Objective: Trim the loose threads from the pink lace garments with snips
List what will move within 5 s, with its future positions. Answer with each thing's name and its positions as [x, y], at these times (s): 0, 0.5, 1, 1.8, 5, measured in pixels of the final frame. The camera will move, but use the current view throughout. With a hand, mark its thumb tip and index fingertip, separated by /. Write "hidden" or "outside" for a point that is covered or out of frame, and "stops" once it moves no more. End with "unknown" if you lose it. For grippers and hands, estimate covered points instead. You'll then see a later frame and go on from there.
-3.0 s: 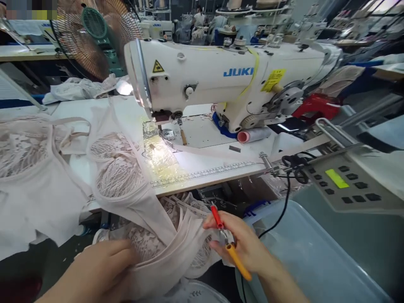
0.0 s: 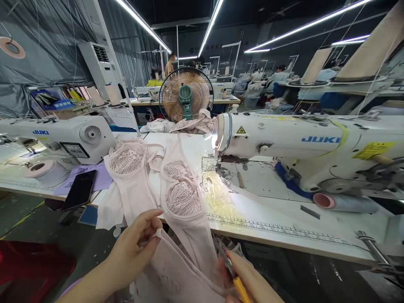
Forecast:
scissors with red and orange handles: hidden hidden [211, 264] [243, 295] hidden
pink lace bra: [177, 274] [181, 273] [176, 275] [173, 268] [133, 170]
left hand: [153, 234]/[163, 215] [164, 251]/[181, 225] [160, 242]/[173, 215] [156, 214]/[151, 206] unknown

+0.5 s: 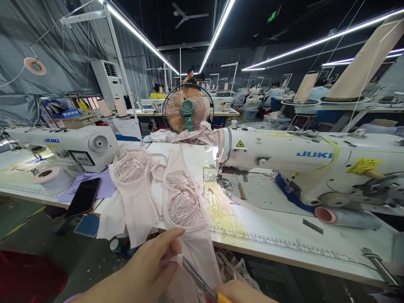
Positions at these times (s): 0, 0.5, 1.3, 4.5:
scissors with red and orange handles: hidden [214, 276] outside hidden
pink lace bra: [183, 286] [178, 288] [174, 282] [137, 177]
left hand: [167, 260]/[184, 233] [163, 251]/[176, 224] [159, 223]/[153, 214] unknown

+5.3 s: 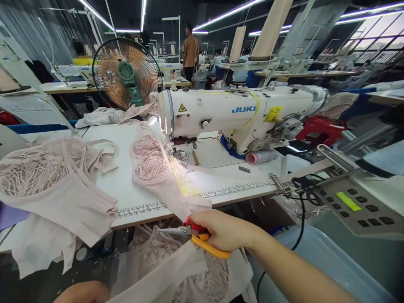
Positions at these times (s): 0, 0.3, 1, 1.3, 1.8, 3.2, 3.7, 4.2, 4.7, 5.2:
scissors with red and orange handles: [192, 232] [176, 239] [170, 236] [170, 236] [171, 236] [190, 277] [204, 266] [214, 280] [249, 240] [269, 253]
pink lace bra: [177, 276] [186, 279] [195, 275] [197, 274] [200, 275] [175, 286] [182, 289] [192, 298] [190, 285] [195, 290]
right hand: [200, 245]/[202, 238] [189, 252]/[190, 241] [186, 248]/[191, 237] [185, 249]/[191, 238] [185, 251]/[192, 238] outside [196, 297]/[212, 285] [200, 289]/[208, 293] [234, 237]/[248, 249] [249, 252]/[258, 265]

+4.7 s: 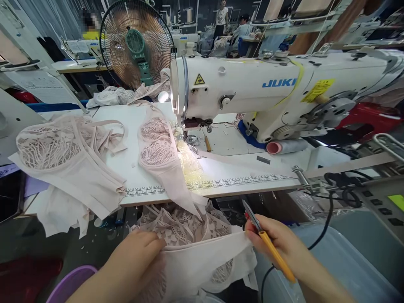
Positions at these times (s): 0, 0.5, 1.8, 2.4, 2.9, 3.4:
scissors with red and orange handles: [261, 232] [283, 248] [202, 268] [211, 256] [223, 248] [236, 239]
pink lace bra: [193, 265] [198, 271] [180, 284] [172, 272] [179, 256] [200, 259]
left hand: [158, 254]/[166, 250] [159, 260]/[159, 275] [178, 263]/[184, 275] [139, 245]/[156, 245] [162, 235]/[162, 232] [190, 244]/[190, 223]
right hand: [244, 227]/[258, 241] [259, 244]/[267, 257] [210, 275]/[211, 262] [217, 268]/[212, 260] unknown

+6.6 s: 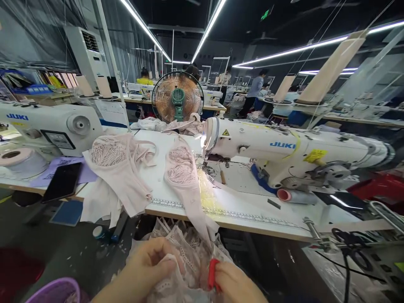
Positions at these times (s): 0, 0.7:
scissors with red and orange handles: [213, 282] [223, 276]
pink lace bra: [180, 282] [191, 283]
left hand: [179, 261]/[173, 268] [190, 271]/[182, 269]
right hand: [209, 298]/[206, 288] [225, 298]/[229, 287]

